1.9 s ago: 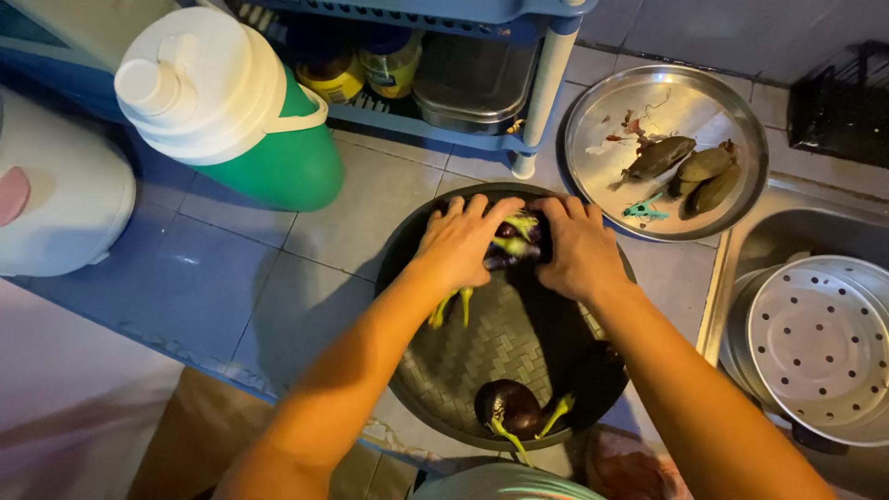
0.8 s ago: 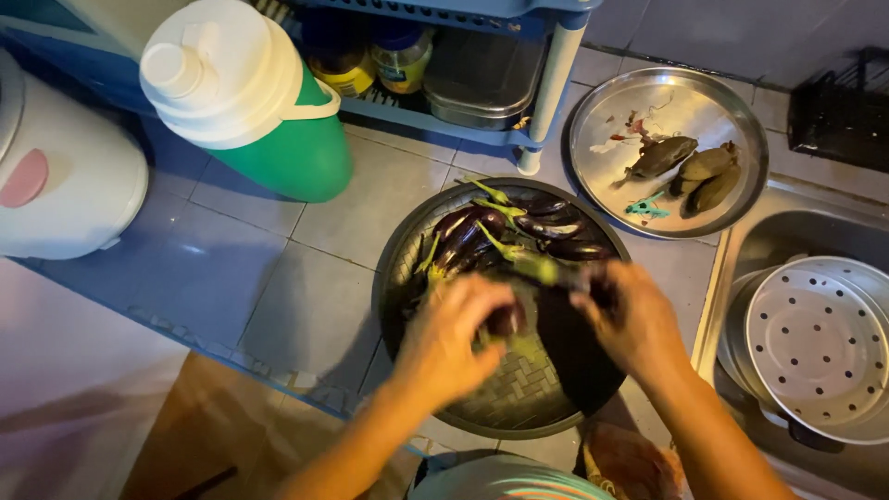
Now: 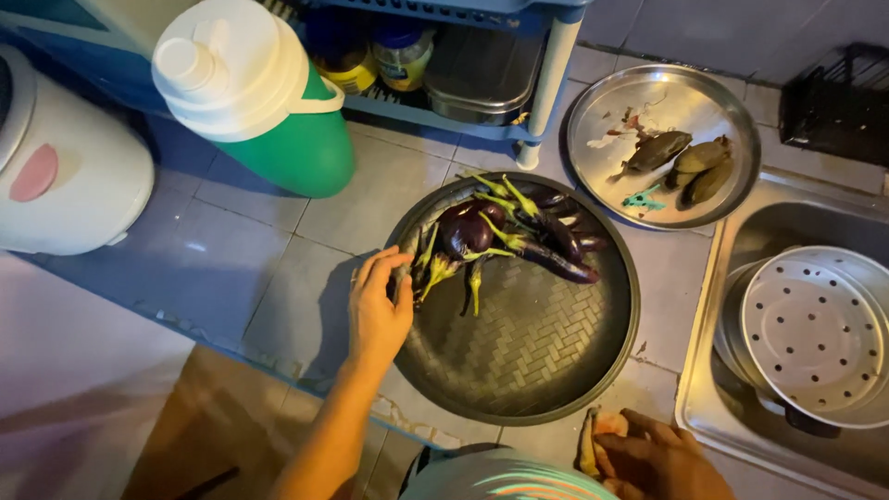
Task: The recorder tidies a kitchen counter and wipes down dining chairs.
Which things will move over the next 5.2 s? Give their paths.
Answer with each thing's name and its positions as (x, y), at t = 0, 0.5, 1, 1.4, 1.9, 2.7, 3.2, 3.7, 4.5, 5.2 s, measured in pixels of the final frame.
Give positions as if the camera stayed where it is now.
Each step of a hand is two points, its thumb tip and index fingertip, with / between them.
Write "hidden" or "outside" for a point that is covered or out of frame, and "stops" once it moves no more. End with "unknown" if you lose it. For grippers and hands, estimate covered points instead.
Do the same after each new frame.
round black tray: (511, 299) (492, 302) stops
reddish-brown wiping cloth: (608, 444) (560, 377) (455, 373) (414, 350) (480, 301) (484, 360) (622, 336) (492, 314) (577, 366) (558, 275)
left hand: (410, 281)/(406, 257) (468, 302)/(478, 280) (453, 292)/(459, 292) (445, 282)/(452, 284) (452, 306)/(451, 284) (457, 304)/(452, 277) (451, 300)/(448, 273) (449, 303)/(449, 278) (446, 301)/(447, 272) (445, 298)/(446, 271)
right hand: (613, 486)/(607, 440) (577, 408)/(563, 363) (479, 391)/(440, 362) (441, 373)/(409, 335) (511, 324)/(475, 311) (513, 388)/(481, 358) (643, 347)/(616, 343) (520, 339)/(477, 310) (565, 368)/(568, 363) (574, 302)/(545, 265)

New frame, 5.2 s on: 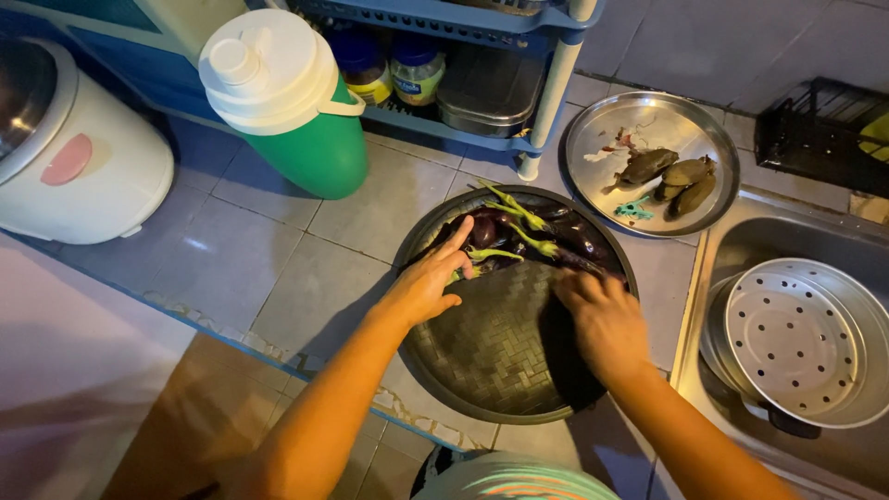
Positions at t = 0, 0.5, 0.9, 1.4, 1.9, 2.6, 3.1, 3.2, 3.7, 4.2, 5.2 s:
reddish-brown wiping cloth: (569, 285) (562, 341) (437, 347) (619, 319) (635, 345) (632, 419) (607, 410) stops
round purple eggplant: (482, 232) (482, 232) (482, 232) (482, 232) (482, 232) (482, 232) (468, 246) (466, 249) (486, 261) (465, 299) (504, 334)
long straight purple eggplant: (583, 264) (583, 264) (583, 264) (583, 264) (583, 264) (583, 264) (554, 261) (541, 280) (543, 299) (567, 312) (564, 351)
left hand: (460, 303)/(462, 277) (459, 303)/(461, 275) (448, 288)/(467, 278) (441, 288)/(465, 280) (447, 291)/(466, 280) (487, 290)/(483, 211) (479, 291)/(466, 236) (485, 291)/(461, 239) (500, 298)/(462, 237) (480, 307)/(465, 278) (494, 253)/(487, 234)
right hand: (584, 311)/(556, 275) (556, 352)/(555, 345) (449, 368)/(422, 348) (614, 330)/(624, 335) (652, 358)/(639, 337) (618, 412)/(607, 383) (541, 308)/(541, 229) (530, 309)/(542, 244) (517, 320)/(539, 264) (537, 328)/(558, 281) (557, 281)/(573, 247)

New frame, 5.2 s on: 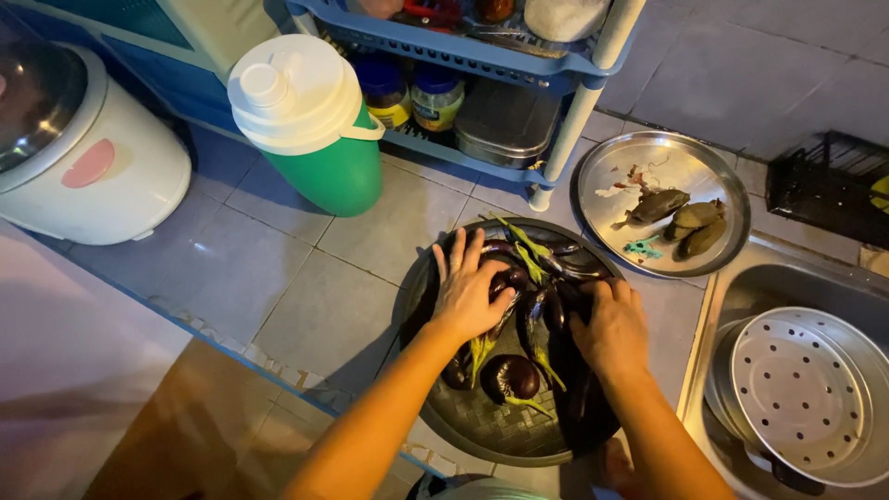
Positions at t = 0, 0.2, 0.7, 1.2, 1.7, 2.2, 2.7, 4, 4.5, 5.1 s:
round black tray: (518, 342) (518, 342) (518, 342) (518, 342) (518, 342) (518, 342) (523, 330) (278, 457) outside outside
curved purple eggplant: (493, 247) (493, 247) (492, 252) (495, 231) outside hidden hidden hidden hidden hidden
slim dark eggplant: (558, 247) (558, 247) (558, 247) (558, 247) (545, 226) (482, 266) hidden hidden hidden hidden
small purple eggplant: (578, 271) (578, 271) (573, 285) (570, 291) (591, 273) (575, 265) hidden hidden hidden hidden
left hand: (510, 290)/(503, 270) (499, 280)/(499, 276) (478, 272)/(481, 254) (504, 243)/(504, 226) (525, 229)/(534, 222) (468, 287)/(467, 276) (407, 308)/(393, 281) outside outside unknown
right hand: (573, 321)/(590, 287) (569, 323)/(592, 293) (574, 295)/(574, 266) (570, 302)/(584, 284) (596, 288)/(606, 266) (574, 278)/(575, 256) (641, 335)/(660, 308) (380, 426)/(378, 387) outside outside

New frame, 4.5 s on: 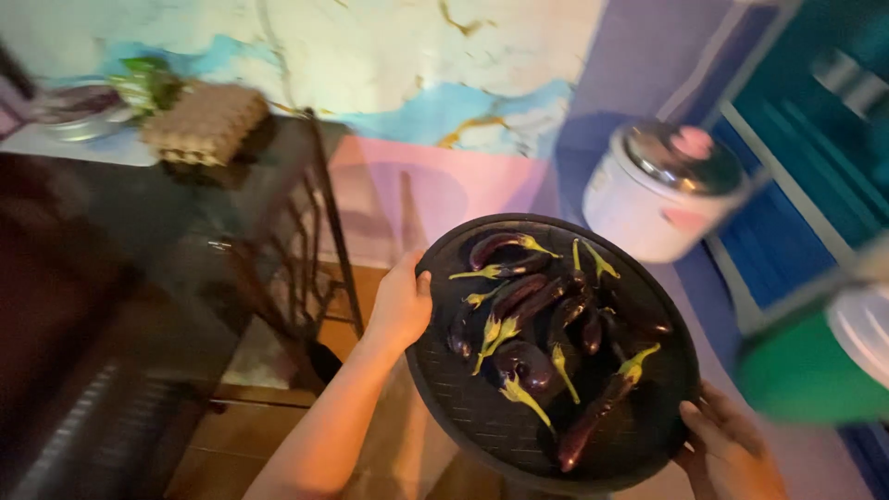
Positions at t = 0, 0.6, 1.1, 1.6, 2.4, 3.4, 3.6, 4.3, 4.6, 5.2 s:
round black tray: (553, 351) (374, 225) (272, 175) (142, 147) (133, 218) (172, 240) (193, 234) (183, 246) (138, 246) (100, 234)
left hand: (426, 274)/(427, 255) (213, 177)/(205, 161) (103, 157)/(91, 155) outside (13, 230)/(15, 241) (67, 262)/(77, 273) (93, 254)/(101, 265) (83, 274)/(87, 284) (41, 280)/(46, 291) outside/(8, 281)
right hand: (689, 404)/(691, 388) (502, 239)/(497, 220) (377, 157)/(373, 149) (237, 114)/(224, 111) (207, 180)/(225, 182) (239, 196)/(247, 198) (238, 191)/(246, 195) (232, 199)/(243, 202) (210, 188)/(212, 188) (210, 163)/(216, 167)

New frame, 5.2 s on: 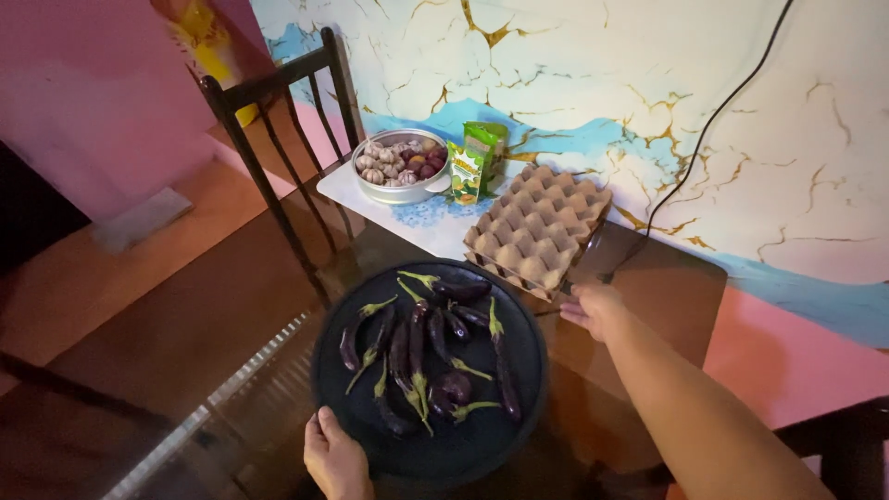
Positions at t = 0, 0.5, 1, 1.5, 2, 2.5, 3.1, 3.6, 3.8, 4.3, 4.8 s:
round black tray: (429, 371) (409, 368) (400, 365) (397, 366) (395, 367) (404, 353) (427, 293) (428, 286) (422, 286) (412, 303) (446, 332)
empty cardboard egg tray cover: (538, 225) (546, 231) (550, 232) (538, 231) (563, 245) (597, 291) (596, 295) (596, 288) (590, 288) (591, 314) (653, 363)
cardboard tray of white eggs: (538, 242) (545, 246) (549, 246) (537, 245) (561, 259) (595, 306) (593, 310) (593, 303) (588, 303) (591, 333) (666, 390)
left hand: (322, 411)/(326, 416) (301, 415)/(304, 419) (286, 418)/(288, 421) (283, 420)/(294, 428) (289, 420)/(294, 424) (306, 400)/(312, 402) (355, 338)/(354, 344) (364, 331)/(352, 343) (365, 331)/(345, 340) (375, 336)/(348, 334) (476, 327)/(477, 319)
right hand: (576, 290)/(573, 291) (584, 285)/(576, 285) (590, 268)/(587, 279) (578, 276)/(575, 280) (594, 289)/(586, 296) (641, 328)/(633, 330) (647, 327)/(641, 323) (653, 323)/(646, 321) (656, 320)/(650, 325) (659, 287)/(656, 291) (623, 278)/(608, 271)

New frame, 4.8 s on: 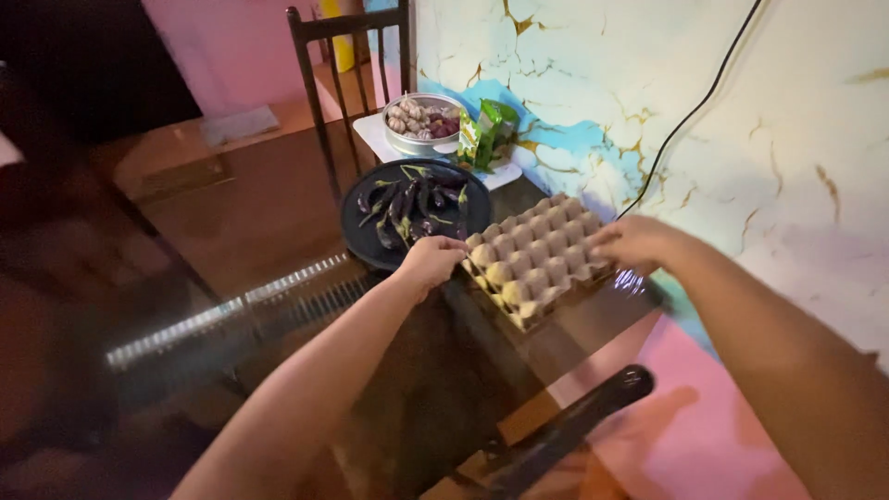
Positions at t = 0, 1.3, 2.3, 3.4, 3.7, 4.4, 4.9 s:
empty cardboard egg tray cover: (538, 253) (521, 277) (518, 310) (368, 277) (402, 286) (443, 289) (445, 270)
cardboard tray of white eggs: (538, 271) (524, 291) (516, 325) (519, 309) (513, 315) (532, 299) (538, 299)
left hand: (460, 252)/(465, 249) (443, 268)/(450, 283) (489, 326)/(455, 330) (425, 327)/(426, 309) (445, 336)/(446, 322) (501, 339)/(504, 329) (453, 309)/(462, 303)
right hand: (598, 251)/(591, 246) (581, 286)/(577, 292) (568, 276)/(555, 279) (567, 362)/(584, 344) (570, 378)/(575, 351) (609, 331)/(607, 322) (602, 348)/(610, 338)

